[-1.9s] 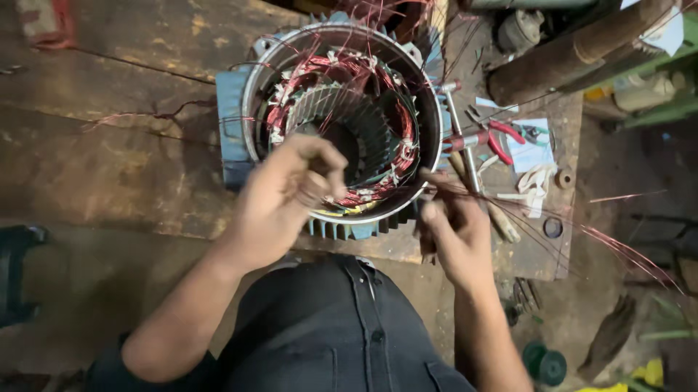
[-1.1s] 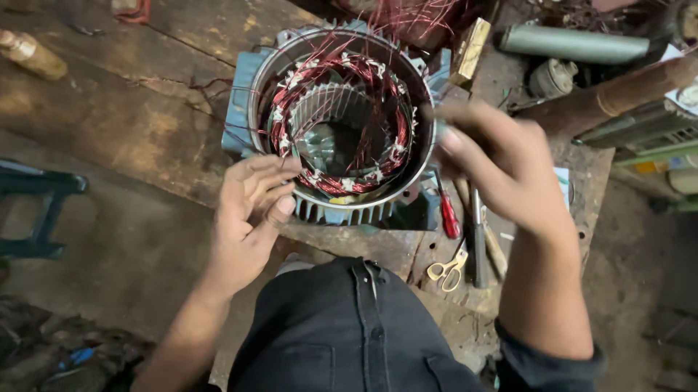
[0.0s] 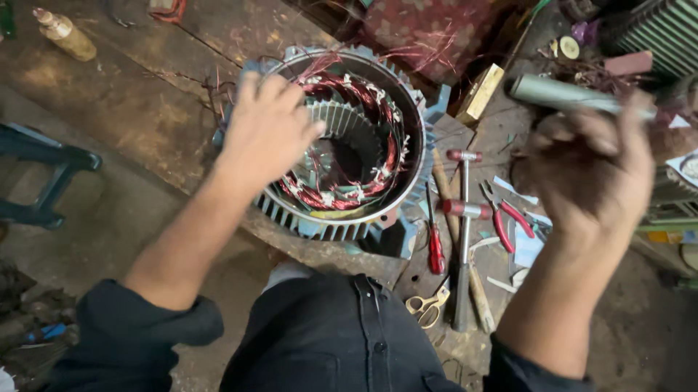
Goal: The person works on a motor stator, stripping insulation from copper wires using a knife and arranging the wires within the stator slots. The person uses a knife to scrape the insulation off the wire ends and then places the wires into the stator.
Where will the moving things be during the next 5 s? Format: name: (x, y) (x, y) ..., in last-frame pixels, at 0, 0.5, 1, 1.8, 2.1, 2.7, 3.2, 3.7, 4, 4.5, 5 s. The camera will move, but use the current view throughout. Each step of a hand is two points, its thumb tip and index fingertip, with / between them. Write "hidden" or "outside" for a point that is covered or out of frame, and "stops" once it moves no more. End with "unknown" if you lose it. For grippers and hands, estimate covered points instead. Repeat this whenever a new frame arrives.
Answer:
red-handled screwdriver: (434, 242) (434, 242) (436, 238) (519, 191) (522, 182) (495, 222) (494, 190) (572, 236) (483, 250) (486, 238) (486, 238)
left hand: (328, 129)/(307, 121) (439, 120)/(433, 120) (400, 119)/(375, 62) (363, 194)/(362, 170) (377, 201)/(365, 166) (392, 192)/(375, 172) (395, 192)/(378, 171) (287, 155)/(277, 139) (281, 178)/(266, 153) (189, 150)/(195, 166) (288, 223)/(307, 193)
right hand: (650, 106)/(598, 138) (577, 209)/(576, 136) (428, 250)/(442, 227) (607, 234)/(580, 208) (597, 229)/(534, 207) (600, 235)/(541, 251) (572, 217)/(550, 202) (602, 246)/(617, 237) (479, 247)/(502, 244) (471, 264)/(476, 251) (346, 242)/(345, 235)

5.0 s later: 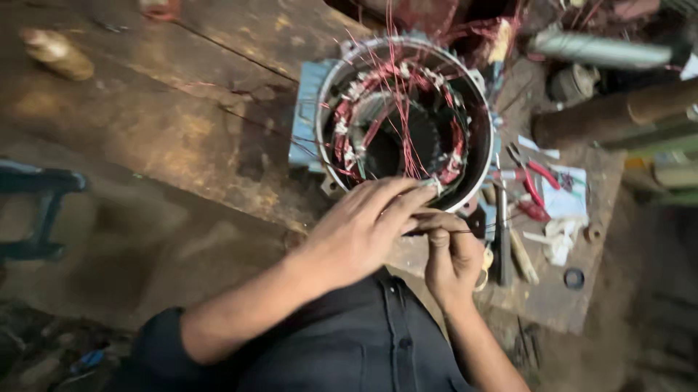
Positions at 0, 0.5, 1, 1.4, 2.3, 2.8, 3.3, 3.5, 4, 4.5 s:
left hand: (416, 234)/(435, 203) (392, 238)/(405, 225) (374, 235)/(383, 217) (384, 235)/(390, 216) (394, 206)/(422, 184) (428, 162)/(409, 152) (420, 131)/(390, 100) (414, 129)/(392, 103) (473, 119)/(484, 101) (429, 172)/(415, 167)
right hand: (437, 235)/(430, 227) outside/(628, 372) (406, 268)/(419, 231) (421, 253)/(431, 203) (464, 186)/(460, 173) (489, 175)/(482, 168) (492, 175)/(482, 170) (488, 173)/(482, 167) (436, 178)/(437, 166) (445, 186)/(437, 172)

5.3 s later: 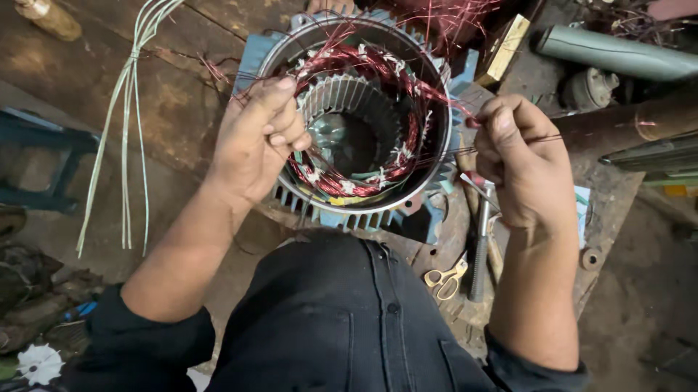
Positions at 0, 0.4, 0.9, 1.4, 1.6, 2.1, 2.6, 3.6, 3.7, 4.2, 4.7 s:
left hand: (291, 75)/(283, 95) outside/(319, 7) (404, 84)/(412, 85) (370, 35)/(359, 68) (347, 30)/(343, 68) (349, 97)/(314, 41) (321, 187)/(317, 174) (330, 190)/(322, 182) (329, 189)/(323, 183) (326, 182)/(320, 178) (368, 185)/(367, 171)
right hand: (489, 100)/(479, 105) outside/(498, 9) outside (390, 221)/(393, 195) (322, 247)/(318, 204) (336, 251)/(332, 226) (328, 242)/(342, 188) (439, 188)/(434, 156) (438, 178)/(433, 149) (402, 169)/(419, 163) (553, 159)/(520, 175)

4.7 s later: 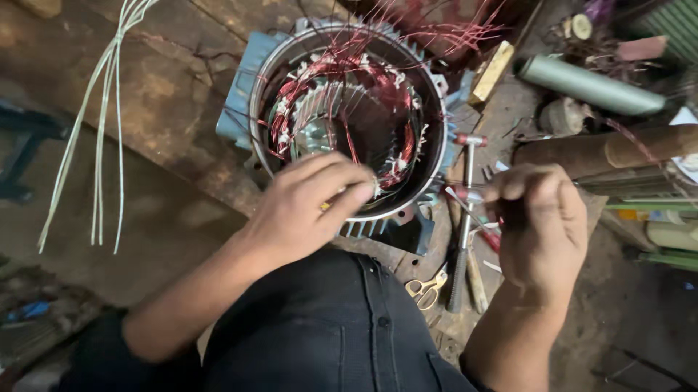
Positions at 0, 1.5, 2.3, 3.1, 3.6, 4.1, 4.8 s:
blue motor stator with copper windings: (347, 122) (347, 122) (349, 128) (363, 130) (354, 135) stops
left hand: (366, 192)/(364, 177) (179, 229)/(227, 234) (322, 194)/(316, 181) (298, 185)/(304, 165) (316, 218)/(323, 208) (364, 239)/(364, 230) (352, 262)/(351, 242)
right hand: (543, 178)/(511, 191) outside (501, 75)/(468, 68) (503, 189)/(485, 178) (433, 228)/(434, 204) (397, 263)/(396, 255) (404, 256)/(407, 248)

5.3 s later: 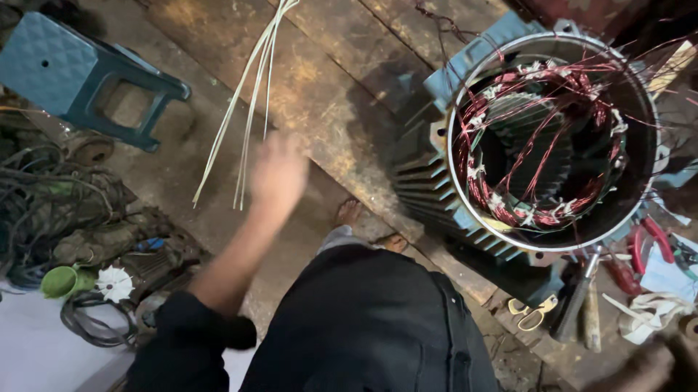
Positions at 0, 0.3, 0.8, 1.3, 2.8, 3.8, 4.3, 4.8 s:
gold-handled scissors: (537, 310) (537, 310) (537, 310) (537, 310) (537, 310) (549, 345) (556, 355) (563, 365)
bundle of white insulation sleeves: (260, 60) (260, 60) (260, 60) (260, 60) (321, 31) hidden hidden hidden
long white insulation sleeve: (267, 103) (295, 151) (417, 223) (494, 246) (572, 371) outside outside outside
left hand: (313, 153)/(303, 139) (313, 159)/(311, 145) (414, 270)/(424, 265) (456, 206)/(464, 185) (328, 58)/(318, 36) outside/(666, 387) unknown
right hand: (618, 308)/(651, 296) (447, 324)/(459, 305) (437, 300)/(445, 285) (499, 296)/(505, 285) outside (514, 342)/(529, 338) (564, 342)/(574, 338) (563, 372)/(548, 378)

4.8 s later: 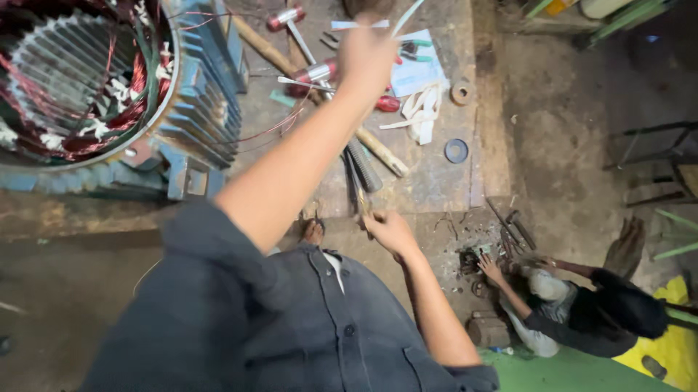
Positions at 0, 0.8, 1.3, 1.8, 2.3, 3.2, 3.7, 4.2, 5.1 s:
gold-handled scissors: (361, 199) (304, 204) (282, 207) (267, 180) (241, 163) stops
long white insulation sleeve: (406, 19) (354, 114) (332, 112) (315, 86) stops
short white insulation sleeve piece: hidden hidden hidden hidden (280, 218) (194, 158) (186, 222) (183, 237) (108, 246)
left hand: (395, 40)/(388, 43) (297, 164)/(293, 163) (272, 167)/(267, 166) (280, 221)/(281, 210) (32, 193)/(1, 162) unknown
right hand: (344, 205)/(351, 220) (281, 219)/(310, 231) (248, 219)/(282, 225) (257, 198)/(259, 190) (265, 249)/(254, 253) (170, 196)/(165, 190) (143, 214)/(161, 194) (138, 221)/(168, 221) (111, 230)/(147, 228)

